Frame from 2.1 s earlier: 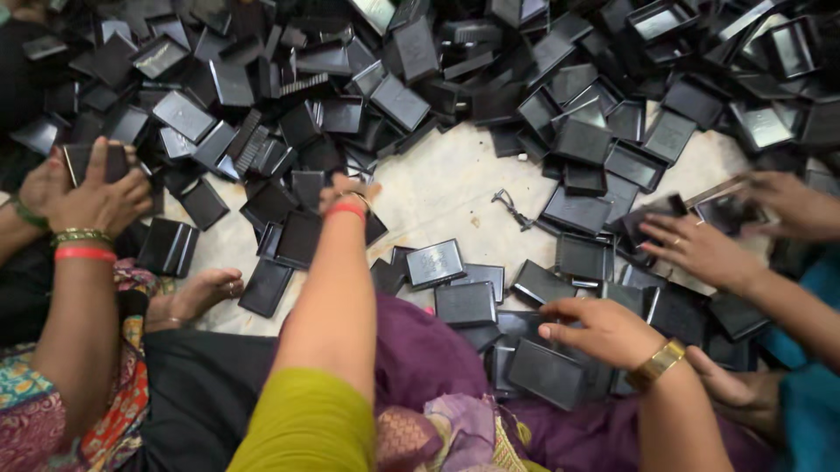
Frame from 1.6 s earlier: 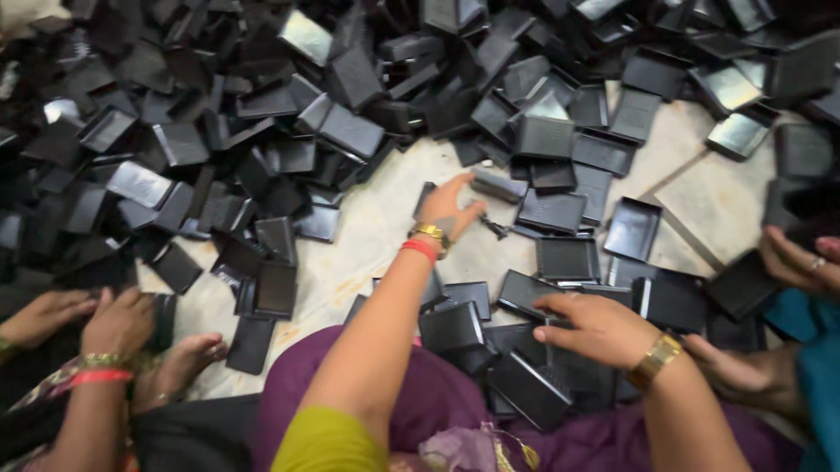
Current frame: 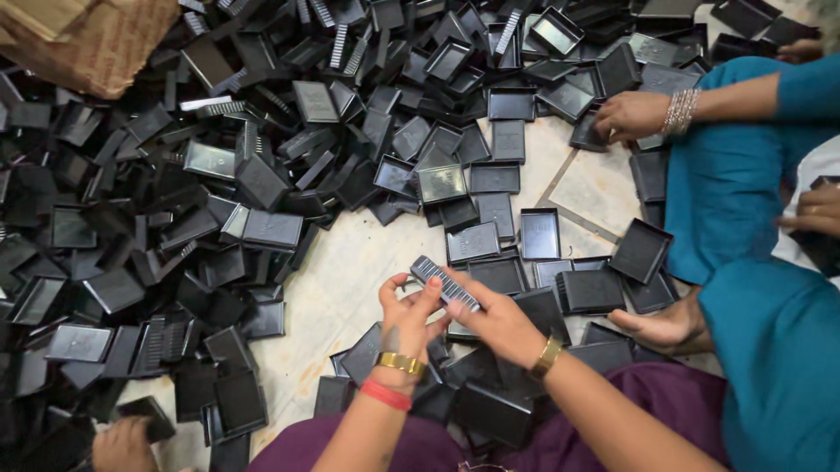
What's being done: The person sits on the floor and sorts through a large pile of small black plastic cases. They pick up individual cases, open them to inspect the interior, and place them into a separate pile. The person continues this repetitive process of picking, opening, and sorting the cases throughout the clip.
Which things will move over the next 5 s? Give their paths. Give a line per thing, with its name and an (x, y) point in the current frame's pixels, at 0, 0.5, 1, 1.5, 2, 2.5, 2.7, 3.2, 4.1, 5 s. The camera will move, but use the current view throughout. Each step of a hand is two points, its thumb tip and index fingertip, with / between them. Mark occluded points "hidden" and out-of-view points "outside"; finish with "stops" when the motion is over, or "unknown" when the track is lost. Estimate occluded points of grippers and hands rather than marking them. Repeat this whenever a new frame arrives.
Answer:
black ribbed plastic case: (444, 285) (490, 408) (461, 424) (461, 424) hidden hidden hidden hidden hidden hidden
black ribbed plastic case: hidden hidden (504, 221) (388, 260) (432, 264) (442, 256) (441, 257) (508, 296) hidden hidden
black plastic case lid: hidden hidden hidden hidden hidden (490, 155) (475, 172) (521, 288) hidden hidden
left hand: (432, 283)/(405, 277) (518, 363)/(499, 360) (482, 324)/(450, 243) (375, 239)/(375, 241) (411, 239)/(402, 253) (426, 230)/(417, 241) (424, 231)/(415, 228) (484, 265)/(485, 250) (460, 246)/(462, 258) (359, 237)/(367, 230)
right hand: (450, 312)/(450, 274) (512, 252)/(503, 258) (498, 238)/(513, 243) (604, 222)/(597, 222) (474, 208)/(476, 205) (496, 180)/(489, 154) (482, 164)/(478, 149) (530, 293)/(532, 270) (558, 378)/(539, 369) (350, 214)/(334, 156)

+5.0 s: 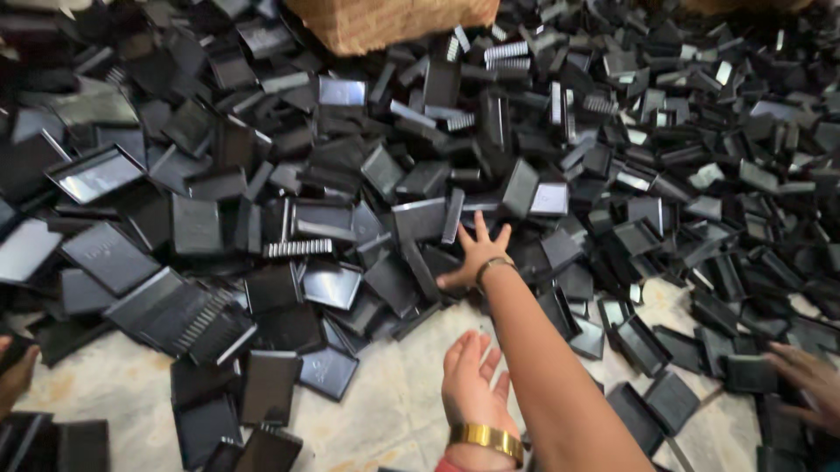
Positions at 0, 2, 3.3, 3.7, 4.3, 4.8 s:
black ribbed plastic case: hidden hidden hidden (470, 377) outside outside
left hand: (470, 341)/(471, 332) (449, 174)/(445, 132) outside (468, 357)/(430, 333) outside/(537, 439) (481, 437)/(497, 443)
right hand: (440, 289)/(459, 224) (533, 249)/(534, 207) outside outside outside outside

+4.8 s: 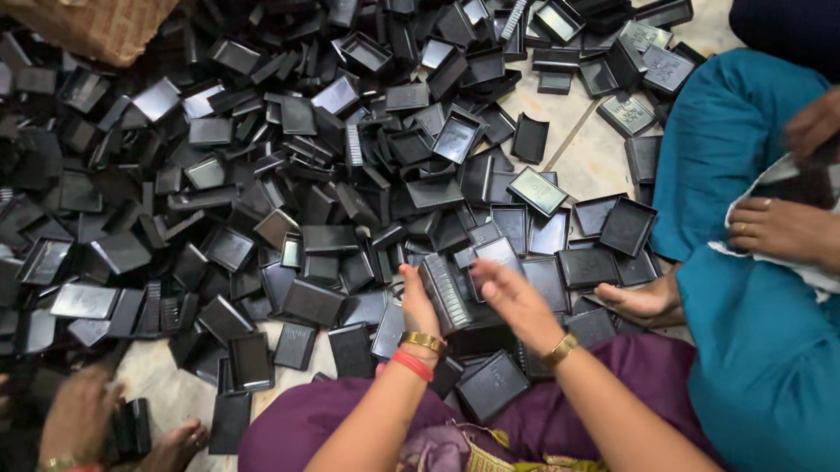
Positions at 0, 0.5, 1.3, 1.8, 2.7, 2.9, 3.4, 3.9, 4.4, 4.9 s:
black ribbed plastic case: (445, 292) (472, 271) (489, 279) (483, 289) (478, 398) stops
black plastic case: hidden hidden hidden hidden (412, 240) (436, 248) (511, 265) (536, 264) (497, 284) (498, 282)
black plastic case lid: hidden hidden hidden hidden (497, 267) (527, 233) hidden hidden hidden hidden
left hand: (403, 265)/(431, 264) (491, 291)/(449, 245) (489, 308)/(467, 247) (474, 288)/(467, 261) (406, 267)/(399, 266) (408, 263)/(414, 254) (502, 303)/(498, 275) (484, 307)/(473, 260) (477, 299)/(473, 249) (456, 267)/(460, 245)
right hand: (487, 289)/(478, 265) (494, 300)/(485, 262) (508, 289)/(499, 264) (492, 332)/(480, 277) (493, 294)/(518, 246) (495, 276)/(536, 225) (519, 280)/(538, 233) (537, 254)/(535, 235) (509, 307)/(499, 270) (511, 319)/(515, 255)

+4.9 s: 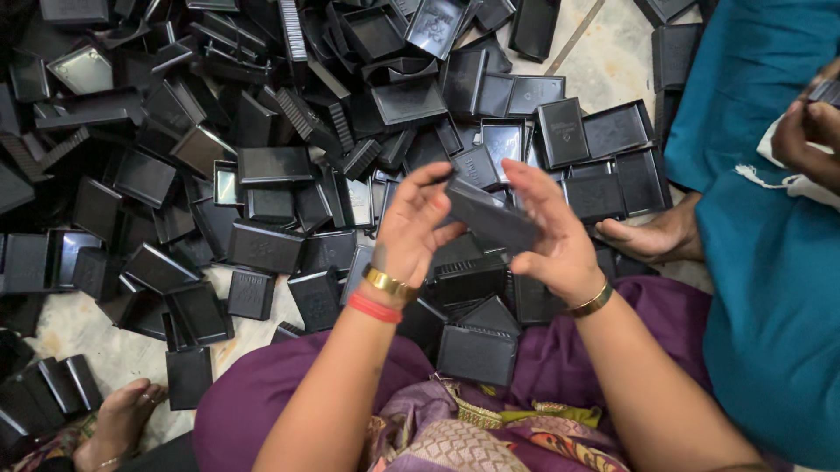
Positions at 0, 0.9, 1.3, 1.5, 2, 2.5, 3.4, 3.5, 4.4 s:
black plastic case: (491, 216) (519, 352) stops
black plastic case: hidden (317, 199) (321, 189) (322, 189) (308, 166) (515, 190) (465, 209) (464, 213) (525, 389)
left hand: (440, 199)/(443, 169) (366, 210)/(337, 201) (332, 207)/(310, 199) (345, 210)/(309, 203) (313, 189)/(294, 178) (422, 185)/(420, 159) (467, 246)/(449, 162) (471, 247)/(454, 165) (427, 225)/(429, 224)
right hand: (508, 265)/(516, 185) (467, 302)/(465, 310) (467, 238)/(455, 235) (461, 250)/(450, 232) (442, 262)/(441, 207) (533, 169)/(513, 173) (470, 238)/(466, 192) (471, 239)/(463, 194) (477, 235)/(464, 226)

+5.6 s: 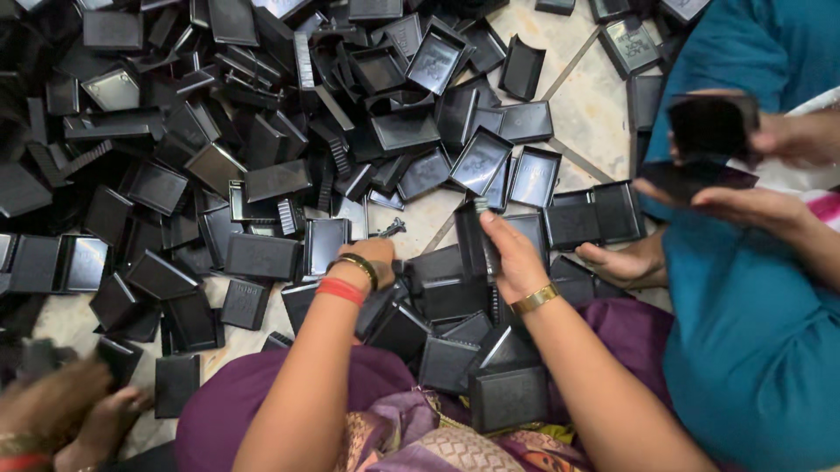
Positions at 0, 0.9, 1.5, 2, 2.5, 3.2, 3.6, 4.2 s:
black ribbed plastic case: (475, 239) (473, 240) (440, 248) (435, 264) (468, 222) (518, 233) (474, 241) (462, 311)
left hand: (385, 274)/(386, 259) (456, 240)/(440, 203) (437, 211)/(420, 218) (415, 203)/(415, 227) (462, 253)/(448, 179) (450, 257)/(439, 184) (483, 288)/(476, 203) (476, 265)/(456, 268)
right hand: (489, 219)/(474, 219) (491, 229)/(486, 202) (453, 264)/(448, 235) (444, 292)/(437, 248) (490, 237)/(488, 202) (547, 228)/(529, 197) (486, 262)/(486, 221) (503, 219)/(507, 218)

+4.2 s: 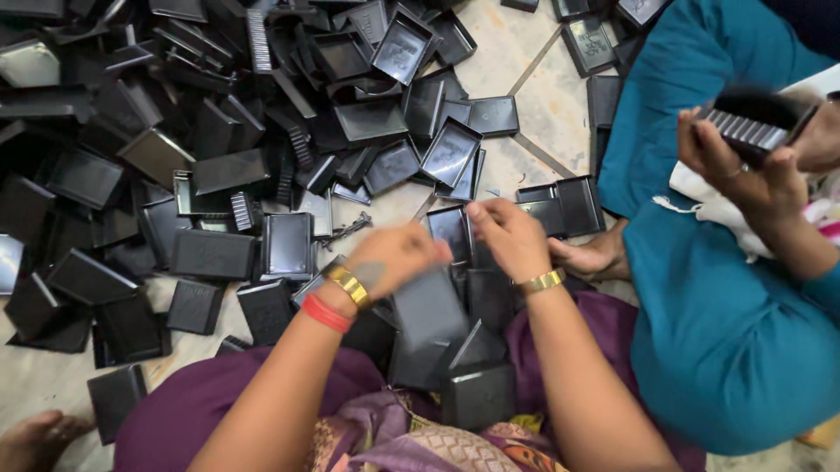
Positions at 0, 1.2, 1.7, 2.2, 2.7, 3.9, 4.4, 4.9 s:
black ribbed plastic case: (429, 308) (424, 288) hidden hidden hidden hidden hidden hidden
black plastic case lid: hidden (491, 225) (485, 203) (448, 237) (441, 234) (455, 209) (446, 191) (431, 219)
black ribbed plastic case: hidden hidden (414, 165) (421, 229) (428, 234) (450, 213) (414, 200) (412, 217)
left hand: (443, 260)/(423, 264) (430, 218)/(430, 215) (414, 183)/(407, 175) (430, 241)/(407, 190) (444, 251)/(430, 197) (333, 166)/(321, 162) (394, 212)/(386, 155) (423, 244)/(403, 177)
right hand: (470, 213)/(474, 212) (488, 208)/(487, 188) (502, 184)/(486, 180) (448, 233)/(434, 205) (445, 268)/(438, 210) (432, 233)/(452, 179) (436, 210)/(427, 184) (443, 230)/(432, 200)

